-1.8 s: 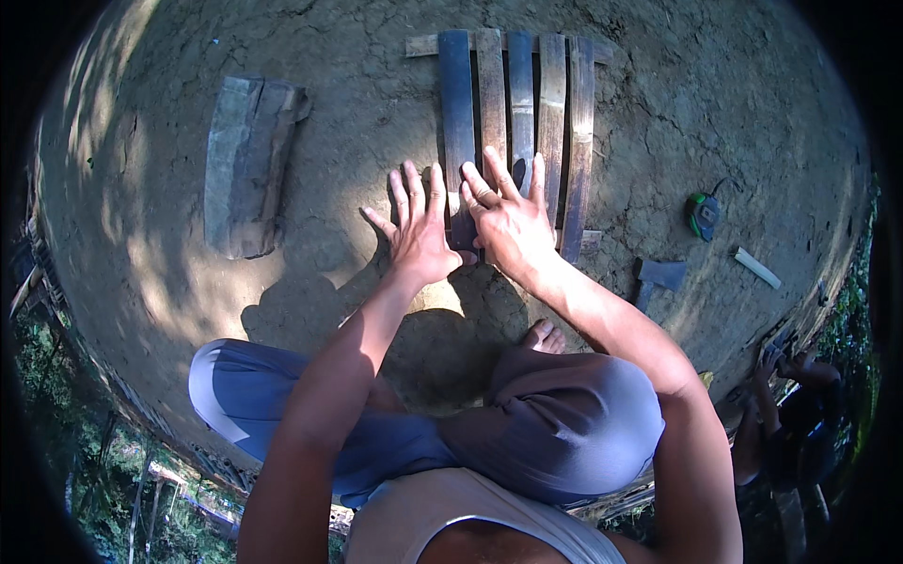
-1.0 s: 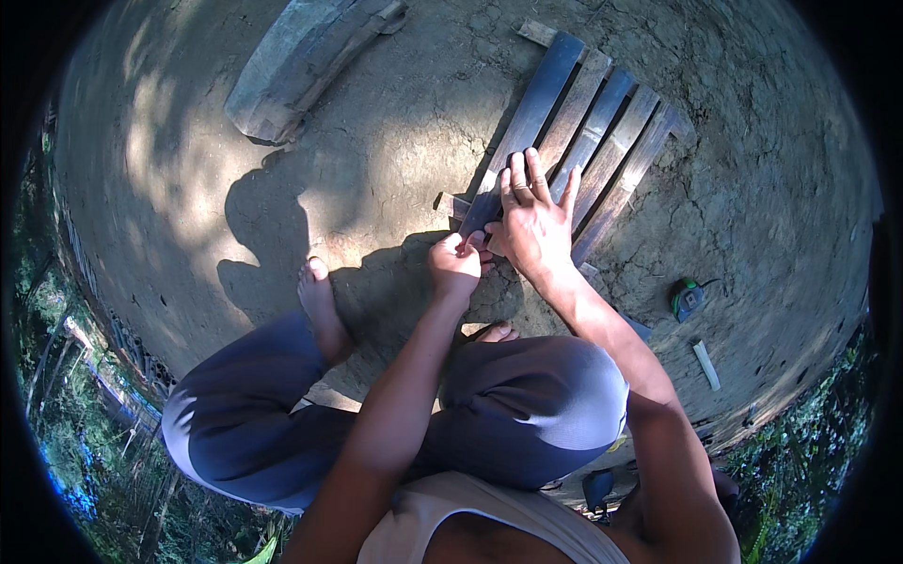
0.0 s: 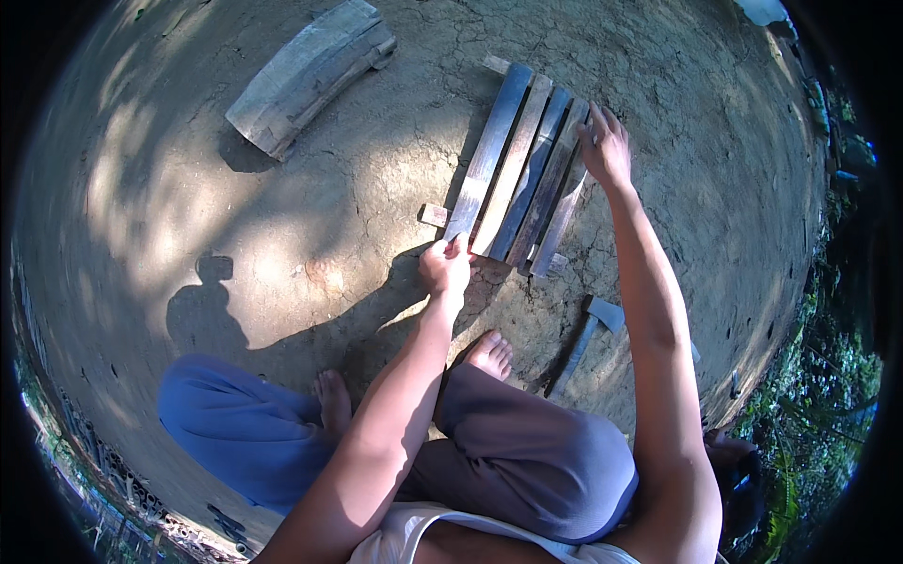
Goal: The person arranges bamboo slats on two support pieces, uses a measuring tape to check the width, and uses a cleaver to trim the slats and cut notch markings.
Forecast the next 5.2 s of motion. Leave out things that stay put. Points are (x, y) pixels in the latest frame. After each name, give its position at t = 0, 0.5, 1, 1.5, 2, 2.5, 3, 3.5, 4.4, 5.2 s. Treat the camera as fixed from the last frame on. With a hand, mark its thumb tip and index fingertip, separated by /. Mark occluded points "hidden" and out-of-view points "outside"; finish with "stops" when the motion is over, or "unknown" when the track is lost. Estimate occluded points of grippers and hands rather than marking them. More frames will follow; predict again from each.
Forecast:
bamboo slat panel with two crosspieces: (531, 172) (528, 170) (530, 164) (524, 172) (528, 174) (509, 206) (462, 269) (456, 280) (471, 265) (470, 265)
small axe with dark handle: (584, 341) (584, 341) (584, 341) (584, 341) (584, 341) (584, 341) (584, 341) (584, 341) (745, 405) (415, 256)
left hand: (461, 234)/(464, 247) (450, 236)/(456, 248) (452, 235)/(456, 241) (422, 212)/(414, 214) (415, 221)/(433, 203) (406, 182)/(388, 182) (377, 210)/(369, 200) (368, 203)/(369, 192) (383, 225)/(382, 232) (380, 242)/(380, 243)
right hand: (581, 129)/(594, 107) (564, 77)/(574, 93) (570, 72)/(576, 88) (570, 80)/(573, 94) (577, 87)/(574, 96) (594, 133)/(591, 148) (566, 250)/(557, 255) (574, 300)/(583, 298) (727, 418)/(726, 406) (404, 286)/(432, 262)

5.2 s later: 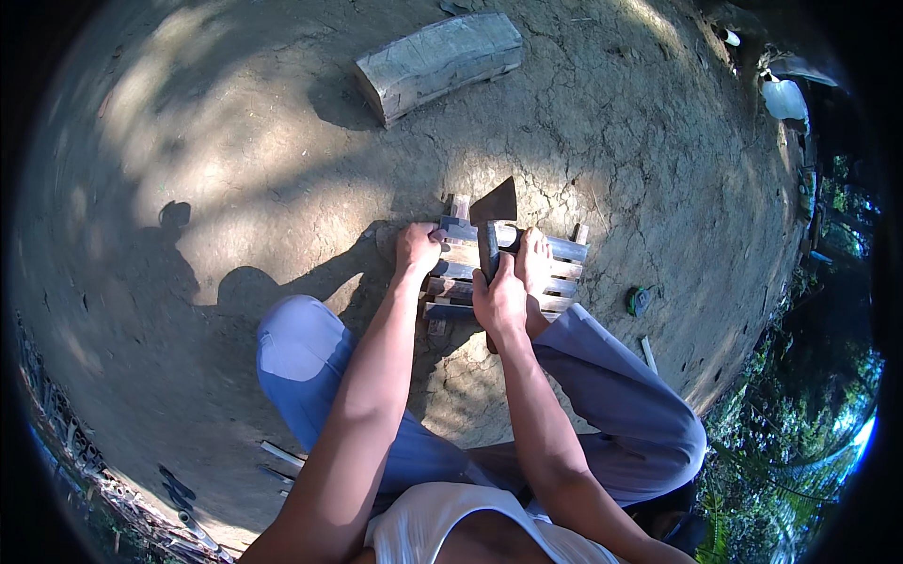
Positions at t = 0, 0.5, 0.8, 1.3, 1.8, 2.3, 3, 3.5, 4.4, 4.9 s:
bamboo slat panel with two crosspieces: (511, 268) (507, 270) (506, 269) (501, 274) (502, 275) (501, 271) (508, 275) (504, 272) (521, 271) (548, 229)
small axe with dark handle: (490, 251) (487, 244) (491, 245) (492, 246) (497, 245) (495, 241) (486, 261) (496, 256) (592, 392) (574, 393)
left hand: (442, 230)/(438, 230) (440, 232)/(436, 231) (440, 232)/(438, 232) (437, 233)/(439, 235) (444, 232)/(440, 232) (441, 231)/(440, 230) (444, 229)/(441, 235) (441, 233)/(438, 238) (489, 213)/(484, 212) (490, 272)/(485, 270)
right hand: (479, 273)/(503, 259) (479, 269)/(500, 253) (481, 269)/(503, 255) (480, 269)/(504, 254) (498, 256)/(510, 248) (485, 268)/(509, 247) (477, 279)/(504, 256) (475, 278)/(500, 255) (573, 396)/(583, 394) (625, 285)/(639, 272)

